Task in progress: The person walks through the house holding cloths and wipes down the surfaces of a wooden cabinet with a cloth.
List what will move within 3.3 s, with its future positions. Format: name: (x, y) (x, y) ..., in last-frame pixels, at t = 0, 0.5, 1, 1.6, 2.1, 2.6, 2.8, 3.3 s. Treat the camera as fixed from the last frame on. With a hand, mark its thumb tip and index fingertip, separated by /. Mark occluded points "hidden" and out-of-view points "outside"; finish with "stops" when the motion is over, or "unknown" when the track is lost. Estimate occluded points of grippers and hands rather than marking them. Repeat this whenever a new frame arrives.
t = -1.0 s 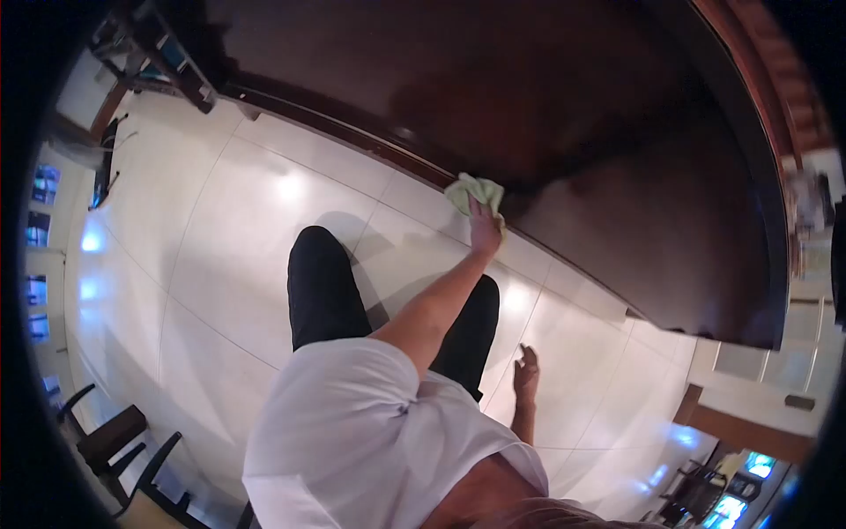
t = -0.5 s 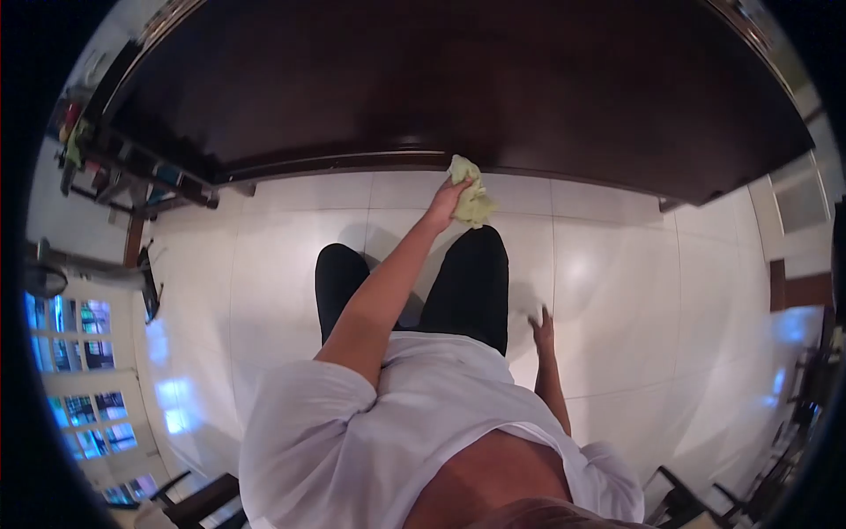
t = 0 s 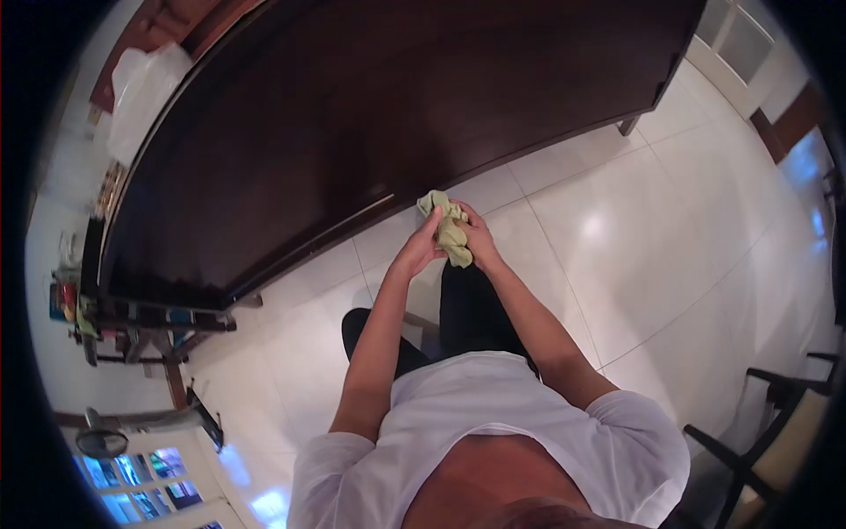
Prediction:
light green cloth: (448, 227) (477, 179) (589, 134) (466, 196) (414, 283) (412, 289) (415, 290) (229, 402)
left hand: (437, 208)/(453, 211) (481, 179)/(475, 163) (475, 178)/(473, 163) (344, 224)/(341, 209) (282, 367)/(262, 360) (285, 380)/(271, 363) (289, 397)/(275, 373) (290, 447)/(260, 432)
right hand: (454, 220)/(450, 201) (494, 176)/(499, 175) (584, 133)/(592, 132) (491, 193)/(474, 186) (410, 297)/(407, 281) (416, 306)/(397, 285) (410, 303)/(402, 290) (239, 392)/(235, 392)

